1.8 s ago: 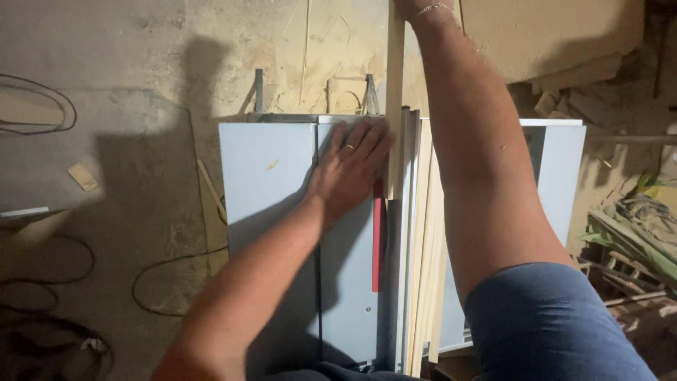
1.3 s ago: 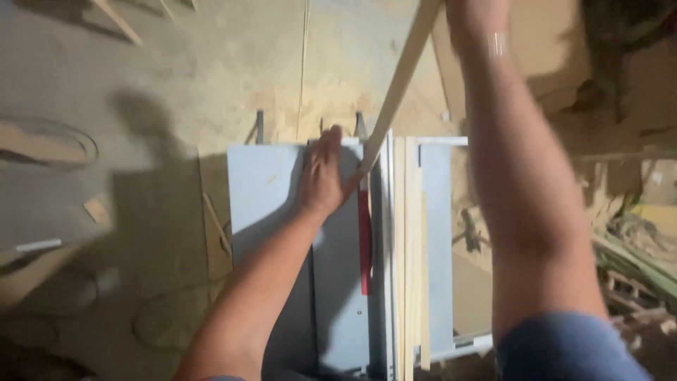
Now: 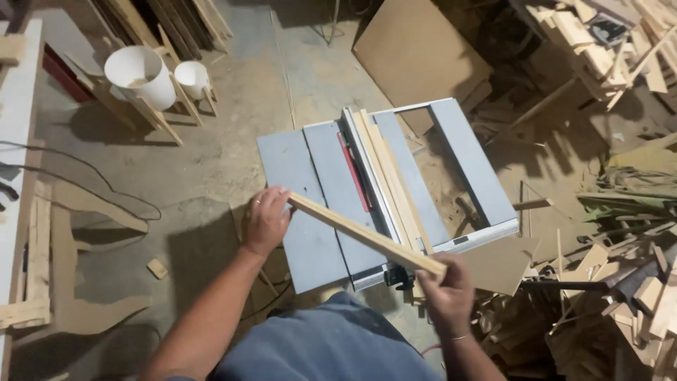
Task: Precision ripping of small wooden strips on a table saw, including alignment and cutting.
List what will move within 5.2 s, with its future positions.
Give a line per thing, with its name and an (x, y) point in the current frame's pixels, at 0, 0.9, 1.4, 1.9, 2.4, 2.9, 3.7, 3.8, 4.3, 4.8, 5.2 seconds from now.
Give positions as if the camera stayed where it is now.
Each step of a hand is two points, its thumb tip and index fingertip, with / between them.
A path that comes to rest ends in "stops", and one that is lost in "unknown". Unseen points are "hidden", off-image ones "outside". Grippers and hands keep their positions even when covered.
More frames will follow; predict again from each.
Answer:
grooved pale wooden strip: (362, 233) (365, 250) (366, 252) (365, 249) (369, 250) (367, 247) (261, 256) (246, 257) (226, 263) (263, 256) (297, 255)
left hand: (286, 208)/(290, 190) (349, 240)/(352, 231) (353, 242)/(347, 224) (354, 240)/(344, 232) (356, 242)/(353, 235) (354, 237)/(352, 231) (253, 254)/(252, 239) (241, 258)/(239, 244) (215, 261)/(217, 250) (251, 245)/(254, 236) (282, 234)/(285, 228)
right hand: (418, 272)/(427, 264) (378, 278)/(389, 261) (379, 284)/(391, 268) (381, 281)/(393, 266) (381, 281)/(392, 264) (379, 276)/(391, 260) (319, 302)/(315, 298) (306, 306)/(298, 303) (300, 305)/(301, 295) (316, 281)/(298, 274) (331, 284)/(310, 268)

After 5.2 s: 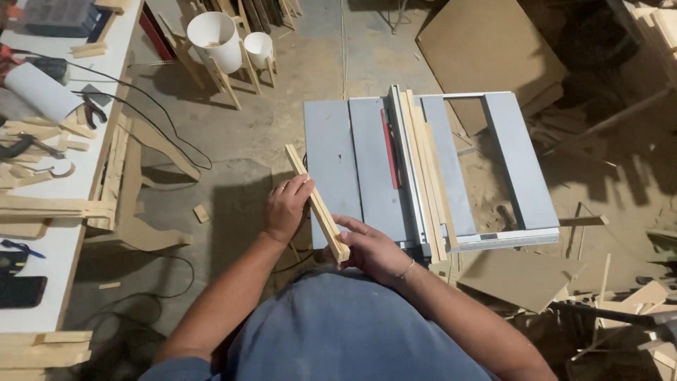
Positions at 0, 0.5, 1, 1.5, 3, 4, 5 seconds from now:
grooved pale wooden strip: (317, 205) (339, 219) (349, 219) (355, 218) (352, 213) stops
left hand: (308, 187)/(312, 182) (325, 201)/(330, 199) (339, 214)/(341, 205) (357, 225)/(358, 217) (357, 220)/(352, 208) stops
right hand: (341, 231)/(326, 218) (359, 231)/(345, 215) (358, 247)/(352, 221) (356, 239)/(353, 219) (354, 233)/(364, 214) (355, 243)/(373, 227) (359, 240)/(377, 226)

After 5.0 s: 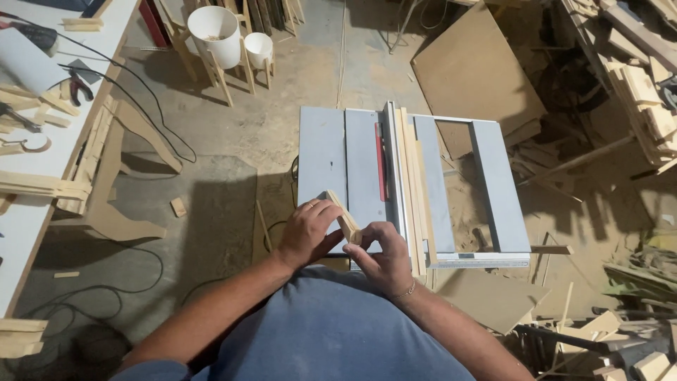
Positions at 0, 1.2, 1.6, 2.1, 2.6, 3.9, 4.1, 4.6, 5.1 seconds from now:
grooved pale wooden strip: (345, 219) (348, 208) (349, 208) (348, 213) (345, 174) (361, 178) (363, 177) (395, 227) (401, 242)
left hand: (348, 225)/(343, 217) (359, 227)/(354, 212) (363, 228)/(358, 211) (353, 231)/(346, 205) (346, 194)/(346, 190) (372, 167)/(364, 172) (377, 179)/(367, 181) (395, 230)/(399, 216) (389, 234)/(390, 223)
right hand: (348, 247)/(366, 236) (356, 238)/(371, 226) (357, 237)/(372, 225) (346, 251)/(358, 243) (349, 265)/(362, 255) (367, 275)/(365, 269) (371, 271)/(368, 264) (376, 259)/(376, 237) (392, 259)/(400, 221)

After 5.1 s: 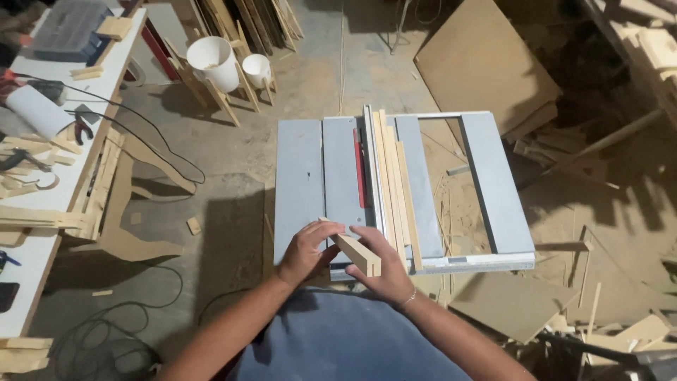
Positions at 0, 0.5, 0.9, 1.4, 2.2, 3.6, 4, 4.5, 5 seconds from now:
grooved pale wooden strip: (354, 250) (351, 250) (346, 251) (344, 253) (350, 257) (348, 270) (346, 275) (347, 272) (346, 264)
left hand: (344, 243)/(346, 231) (347, 263)/(346, 243) (345, 260)/(346, 259) (344, 268)/(343, 265) (356, 268)/(353, 247) (349, 278)/(356, 259) (349, 286)/(353, 267) (354, 284)/(351, 263) (352, 270)/(351, 254)
right hand: (342, 269)/(351, 228) (343, 264)/(344, 248) (339, 262)/(336, 247) (336, 263)/(334, 248) (340, 267)/(340, 250) (331, 275)/(350, 262) (329, 280)/(348, 267) (334, 281)/(339, 262) (352, 280)/(353, 261)

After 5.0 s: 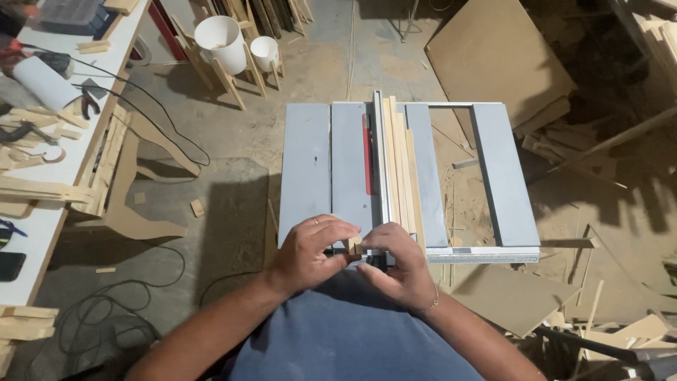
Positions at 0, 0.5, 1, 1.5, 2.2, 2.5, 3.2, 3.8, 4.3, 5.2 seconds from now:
grooved pale wooden strip: (354, 246) (363, 243) (363, 238) (361, 239) (357, 246) (354, 248) (350, 244) (300, 154) (285, 130) (297, 154)
left hand: (361, 252)/(360, 236) (364, 249)/(368, 236) (365, 245)/(368, 233) (364, 248)/(367, 235) (360, 254)/(361, 241) (360, 257)/(359, 244) (358, 249)/(358, 238) (311, 180)/(314, 175) (272, 123)/(298, 143) (288, 178)/(285, 187)
right hand: (360, 262)/(362, 243) (367, 255)/(368, 245) (368, 249)/(369, 242) (367, 252)/(367, 244) (365, 258)/(368, 246) (360, 262)/(366, 251) (360, 259)/(364, 249) (356, 244)/(358, 234) (315, 229)/(324, 219) (265, 204)/(273, 198)

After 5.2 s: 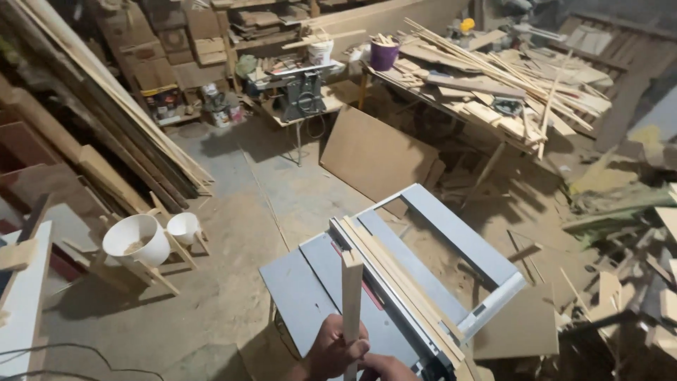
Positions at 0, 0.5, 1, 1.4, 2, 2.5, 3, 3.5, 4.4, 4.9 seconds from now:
grooved pale wooden strip: (351, 312) (364, 345) (355, 358) (339, 332) (377, 291) (372, 270) (388, 282) (385, 262) (423, 281) (443, 269)
plain pale wooden strip: (403, 287) (403, 287) (403, 287) (403, 287) (403, 287) (394, 278) (404, 280) (434, 236) (454, 267) (382, 274)
left hand: (368, 340)/(360, 351) (382, 365)/(378, 362) (376, 362)/(369, 355) (324, 306)/(327, 312) (383, 293)/(382, 297) (385, 286)/(371, 280) (398, 301)/(387, 295) (380, 262)/(383, 271) (418, 264)/(405, 264) (410, 271)/(402, 259)
right hand: outside/(347, 371) (363, 378)/(366, 371) outside/(367, 376) outside (431, 344)/(428, 338) (421, 321)/(427, 316) (420, 311)/(426, 307) (467, 287)/(456, 289) (475, 314)/(473, 321) (414, 338)/(404, 325)

